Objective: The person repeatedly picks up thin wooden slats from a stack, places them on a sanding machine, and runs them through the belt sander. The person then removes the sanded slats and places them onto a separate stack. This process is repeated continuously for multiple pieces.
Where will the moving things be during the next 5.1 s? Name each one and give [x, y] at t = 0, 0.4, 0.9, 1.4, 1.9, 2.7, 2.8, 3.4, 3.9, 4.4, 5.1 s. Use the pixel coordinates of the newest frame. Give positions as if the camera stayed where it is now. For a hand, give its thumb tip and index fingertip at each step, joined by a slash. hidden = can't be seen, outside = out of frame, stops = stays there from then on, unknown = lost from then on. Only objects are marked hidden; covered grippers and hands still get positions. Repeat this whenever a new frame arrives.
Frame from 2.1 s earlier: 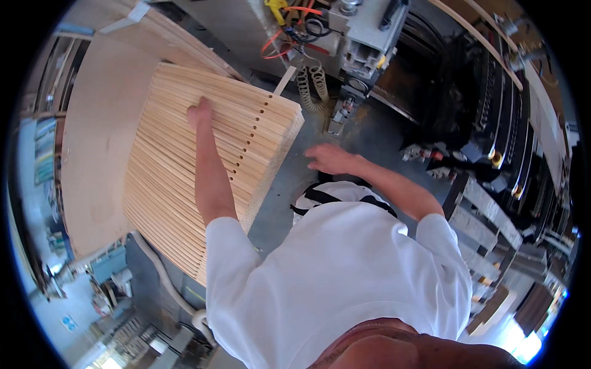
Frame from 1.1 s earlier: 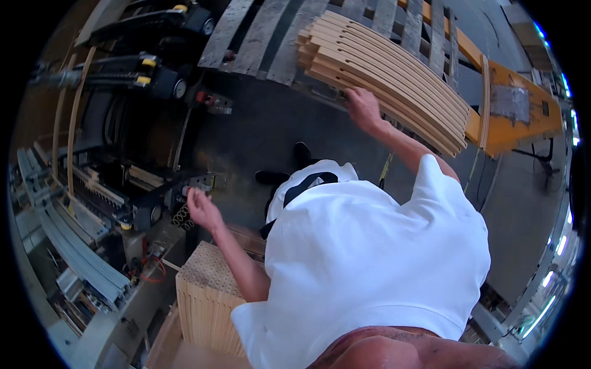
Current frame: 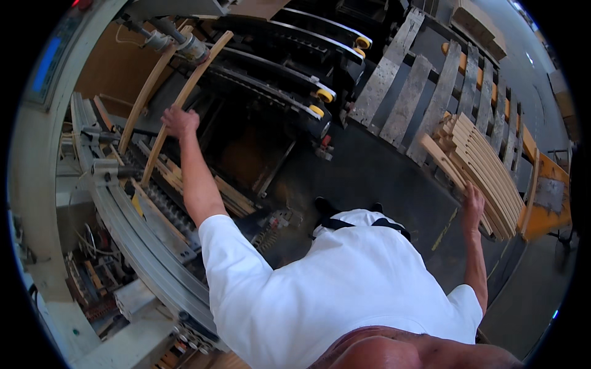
curved wooden slat: [178, 105] [218, 123] [280, 194] [302, 280] [331, 309] [275, 348] [266, 348] [266, 338] hidden hidden hidden
curved wooden slat: [464, 186] [354, 94] [202, 108] [177, 106] stops
curved wooden slat: hidden hidden hidden hidden hidden hidden hidden hidden hidden [478, 199] [460, 179]
left hand: [190, 111]/[174, 105] [227, 123]/[218, 118] [298, 188]/[284, 179] [316, 281]/[305, 283] [348, 310]/[342, 311] [265, 347]/[272, 347] [260, 348]/[267, 348] [254, 339]/[256, 343] [312, 275]/[305, 269] [377, 200]/[373, 194] [205, 118]/[190, 113]
right hand: [467, 197]/[470, 182] [375, 110]/[354, 91] [197, 121]/[180, 130] [173, 118]/[168, 114] [173, 118]/[169, 112] [305, 268]/[299, 265] [315, 283]/[310, 278] [305, 310]/[303, 309] [417, 211]/[414, 204] [482, 204]/[485, 194] [473, 193]/[472, 178]

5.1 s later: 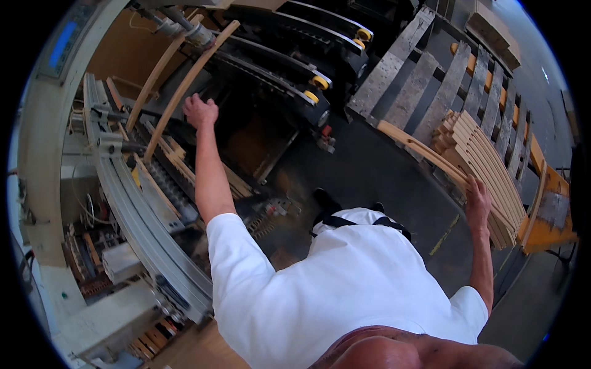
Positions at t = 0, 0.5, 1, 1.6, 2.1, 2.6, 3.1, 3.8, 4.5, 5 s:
curved wooden slat: [183, 88] [209, 100] [267, 159] [279, 240] [315, 310] [278, 353] [253, 336] hidden hidden hidden
curved wooden slat: [459, 177] [342, 86] [207, 89] [185, 85] [184, 87] [180, 92] stops
left hand: [210, 100]/[196, 94] [218, 103]/[212, 97] [291, 153]/[285, 146] [292, 241]/[280, 237] [327, 313]/[323, 314] [274, 348]/[280, 346] [241, 334]/[249, 335] [269, 289]/[263, 287] [363, 182]/[360, 177] [252, 121]/[247, 115]
right hand: [472, 193]/[471, 176] [363, 93]/[348, 85] [209, 94]/[198, 96] [186, 90]/[182, 91] [187, 88]/[182, 89] [226, 195]/[219, 195] [309, 282]/[301, 280] [375, 224]/[369, 218] [467, 208]/[471, 197] [474, 211]/[477, 201]

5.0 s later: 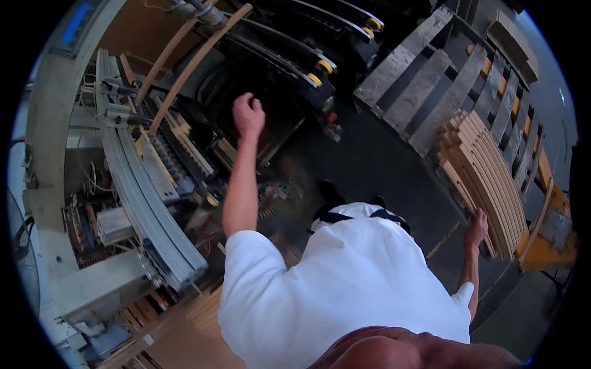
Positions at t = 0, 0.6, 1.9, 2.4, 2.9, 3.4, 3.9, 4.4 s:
curved wooden slat: [192, 65] [205, 75] [291, 262] [316, 315] [267, 332] [242, 319] hidden hidden
curved wooden slat: [473, 208] [402, 96] [196, 66] [196, 66] [191, 64] stops
left hand: [258, 100]/[253, 93] [214, 77]/[208, 73] [304, 265]/[307, 269] [327, 319]/[335, 315] [260, 330]/[269, 329] [231, 319]/[237, 321] [266, 276]/[260, 271] [386, 198]/[384, 192]
right hand: [474, 218]/[478, 207] [412, 112]/[400, 86] [190, 78]/[187, 75] [189, 78]/[187, 72] [209, 141]/[203, 139] [306, 186]/[301, 180] [377, 202]/[373, 191] [473, 213]/[480, 204]

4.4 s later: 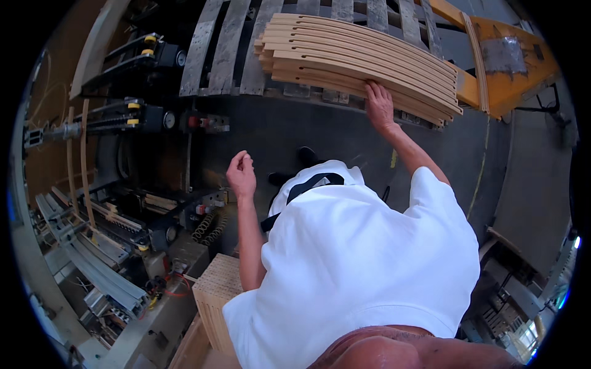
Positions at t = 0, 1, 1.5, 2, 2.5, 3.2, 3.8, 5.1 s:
curved wooden slat: [84, 162] [84, 162] [84, 162] [104, 162] [136, 196] [214, 263] [260, 329] hidden
curved wooden slat: [368, 90] [334, 91] [202, 90] [102, 123] [92, 162] [88, 164] stops
left hand: [247, 156]/[245, 152] [209, 172]/[207, 171] [99, 171]/[92, 174] [110, 160]/[105, 160] [140, 182]/[135, 179] [222, 257]/[222, 260] [263, 327]/[264, 323] [233, 326]/[232, 326]
right hand: [369, 99]/[367, 84] [348, 97]/[338, 85] [217, 98]/[198, 87] [110, 116]/[100, 120] [96, 164]/[91, 171] [91, 166]/[89, 166] [98, 205]/[95, 204] [243, 231]/[237, 230]

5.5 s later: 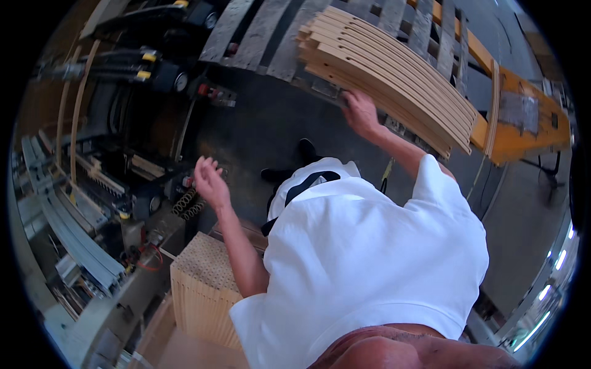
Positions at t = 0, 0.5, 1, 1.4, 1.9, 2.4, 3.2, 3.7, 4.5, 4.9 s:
curved wooden slat: [77, 111] [77, 111] [77, 111] [80, 112] [126, 127] [139, 187] [196, 243] [236, 308] [227, 312] hidden
curved wooden slat: hidden [381, 108] [380, 111] [296, 81] [102, 76] [81, 113] [78, 106] [77, 113] stops
left hand: [205, 163]/[202, 158] [231, 114]/[228, 110] [132, 116]/[129, 115] [87, 116]/[77, 118] [135, 119]/[128, 116] [153, 188]/[145, 185] [210, 240]/[208, 241] [255, 305]/[256, 300] [218, 312]/[225, 312] [224, 315]/[224, 317]
right hand: [345, 109]/[344, 94] [380, 116]/[380, 101] [383, 116]/[379, 106] [304, 89]/[295, 71] [118, 72]/[104, 76] [85, 124]/[82, 126] [82, 117]/[81, 118] [77, 171]/[74, 170] [237, 262]/[235, 259] [237, 259]/[234, 257]

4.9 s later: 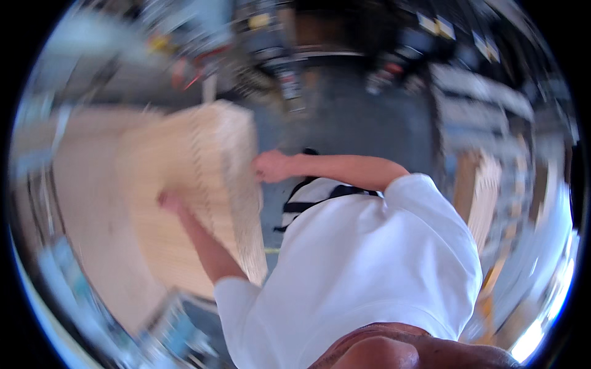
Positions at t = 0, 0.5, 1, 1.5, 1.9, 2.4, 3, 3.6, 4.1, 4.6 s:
curved wooden slat: outside outside outside outside outside outside [333, 39] [288, 129] [240, 213] [181, 210]
curved wooden slat: hidden hidden [447, 226] [458, 215] [474, 129] outside outside outside stops
left hand: [170, 184]/[166, 184] [344, 120]/[343, 111] [391, 130]/[391, 126] [342, 46]/[340, 43] outside outside [340, 57]/[329, 45] [297, 136]/[286, 135] [250, 227]/[249, 225] [175, 205]/[181, 209]
right hand: [263, 172]/[262, 167] [436, 211]/[445, 207] [441, 234]/[449, 230] [456, 227]/[463, 221] [473, 153]/[480, 140] outside outside outside outside [290, 66]/[283, 62]

